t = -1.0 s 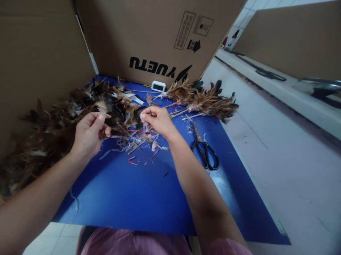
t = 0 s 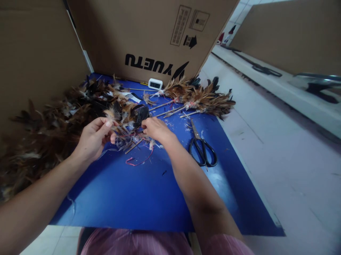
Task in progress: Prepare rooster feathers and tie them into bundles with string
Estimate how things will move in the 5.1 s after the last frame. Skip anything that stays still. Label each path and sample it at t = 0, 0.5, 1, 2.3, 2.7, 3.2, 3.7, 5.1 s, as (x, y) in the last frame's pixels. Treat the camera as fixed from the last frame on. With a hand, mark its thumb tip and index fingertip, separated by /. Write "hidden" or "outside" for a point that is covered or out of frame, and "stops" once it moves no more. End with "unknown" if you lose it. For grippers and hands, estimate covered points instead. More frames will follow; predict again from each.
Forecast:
small tuft of tan rooster feathers: (110, 116) (110, 116) (138, 108) (162, 99) (160, 99) (142, 72) (136, 62) (159, 94)
small brown feather: hidden hidden hidden hidden hidden (154, 125) (152, 123) (161, 109)
left hand: (114, 123)/(111, 126) (114, 124)/(112, 126) (142, 119)/(137, 123) (165, 111)/(160, 116) (165, 112)/(159, 117) (150, 87)/(144, 96) (143, 82)/(140, 91) (163, 104)/(155, 107)
right hand: (146, 131)/(142, 132) (148, 119)/(144, 122) (152, 110)/(153, 111) (165, 106)/(164, 108) (164, 107)/(162, 110) (155, 125)/(150, 125) (152, 130)/(149, 131) (165, 115)/(167, 113)

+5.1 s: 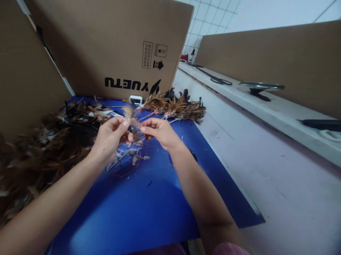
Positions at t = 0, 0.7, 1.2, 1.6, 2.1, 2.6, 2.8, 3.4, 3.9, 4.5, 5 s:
small tuft of tan rooster feathers: (129, 114) (131, 117) (133, 118) (129, 116) (133, 119) (137, 124) (128, 116) (136, 119) (137, 121) (130, 117) (134, 119)
small brown feather: (135, 125) (137, 134) (136, 129) (145, 124) (136, 134) (140, 129) (145, 128) (147, 128) (146, 125) (142, 124) (145, 126)
left hand: (133, 122)/(128, 125) (132, 124)/(129, 127) (132, 126)/(131, 129) (131, 124)/(130, 127) (132, 125)/(130, 128) (134, 126)/(132, 130) (130, 122)/(127, 125) (135, 125)/(132, 129) (138, 127)/(134, 132) (135, 127)/(131, 131) (139, 133)/(134, 137)
right hand: (139, 130)/(141, 128) (141, 130)/(140, 130) (137, 131)/(140, 132) (142, 130)/(146, 129) (138, 133)/(140, 134) (136, 137)/(141, 139) (140, 134)/(145, 136) (149, 130)/(148, 134) (148, 127)/(144, 129) (147, 120)/(147, 120) (140, 129)/(141, 126)

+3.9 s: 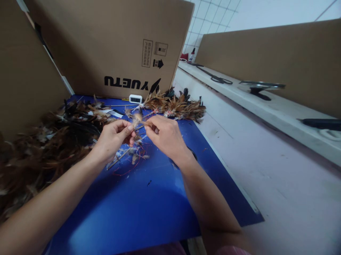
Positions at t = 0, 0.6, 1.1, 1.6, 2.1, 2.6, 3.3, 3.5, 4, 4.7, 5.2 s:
small tuft of tan rooster feathers: (137, 120) (129, 115) (133, 118) (134, 120) (134, 119) (135, 118) (137, 117) (137, 117) (145, 122) (146, 124) (124, 104)
left hand: (138, 126)/(133, 131) (135, 125)/(130, 130) (139, 131)/(134, 136) (139, 131)/(134, 135) (139, 129)/(134, 136) (136, 124)/(132, 131) (136, 125)/(134, 132) (136, 126)/(133, 132) (139, 129)/(138, 134) (142, 134)/(140, 138) (124, 118)/(121, 121)
right hand: (148, 126)/(144, 128) (147, 118)/(147, 119) (139, 128)/(140, 125) (141, 126)/(139, 127) (140, 126)/(137, 128) (133, 129)/(137, 128) (136, 125)/(137, 129) (131, 128)/(136, 126) (135, 127)/(138, 130) (136, 128)/(139, 132) (147, 135)/(144, 133)

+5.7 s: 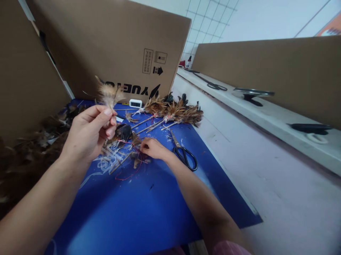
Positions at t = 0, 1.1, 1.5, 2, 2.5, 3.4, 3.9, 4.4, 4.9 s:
small tuft of tan rooster feathers: (109, 94) (99, 85) (98, 87) (93, 85) (99, 89) (136, 108) (132, 119) (97, 161) (93, 136)
left hand: (113, 113)/(113, 116) (104, 107)/(103, 108) (103, 106)/(101, 108) (100, 106)/(98, 107) (105, 109)/(102, 111) (139, 119)/(135, 123) (132, 132)/(127, 136) (99, 171)/(97, 178) (97, 145)/(96, 149)
right hand: (143, 149)/(141, 151) (114, 137)/(113, 132) (157, 127)/(155, 128) (152, 128)/(152, 125) (152, 126)/(151, 126) (156, 132)/(159, 126) (151, 137)/(153, 133) (148, 143)/(145, 141) (139, 138)/(138, 140)

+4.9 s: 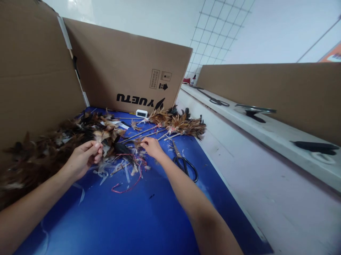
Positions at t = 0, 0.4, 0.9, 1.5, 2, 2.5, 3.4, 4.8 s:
small tuft of tan rooster feathers: (101, 137) (120, 139) (132, 147) (136, 151) (137, 155) (139, 161) (141, 161) (133, 168)
slender brown feather: (137, 143) (144, 138) (137, 148) hidden hidden hidden hidden hidden
left hand: (104, 146)/(102, 149) (123, 149)/(122, 151) (132, 155)/(131, 155) (132, 157)/(133, 162) (133, 161)/(131, 167) (135, 164)/(134, 171) (135, 163)/(135, 170) (125, 170)/(126, 178)
right hand: (141, 144)/(140, 146) (149, 138)/(149, 140) (141, 149)/(139, 150) (132, 155)/(134, 156) (142, 151)/(143, 149) (135, 129)/(136, 127) (138, 138)/(140, 135) (90, 129)/(89, 127)

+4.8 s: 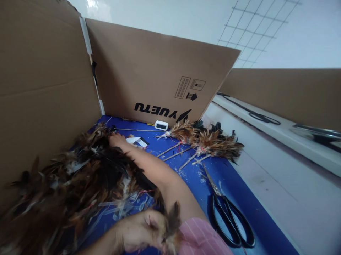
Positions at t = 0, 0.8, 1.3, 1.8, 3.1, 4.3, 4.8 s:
small tuft of tan rooster feathers: (172, 234) (176, 238) (177, 239) (178, 239) (177, 238) (175, 229) (167, 205)
clump of brown and white feathers: (104, 136) (136, 115) (150, 112) hidden (140, 148) stops
fluffy brown feather: hidden hidden hidden hidden (158, 135) (177, 157) (175, 166)
left hand: (164, 246)/(160, 246) (167, 243)/(159, 242) (167, 242)/(155, 239) (168, 243)/(156, 240) (170, 246)/(157, 240) (170, 243)/(167, 239) (163, 220)/(160, 222)
right hand: (105, 146)/(105, 141) (143, 121)/(144, 114) (156, 116)/(154, 110) unknown

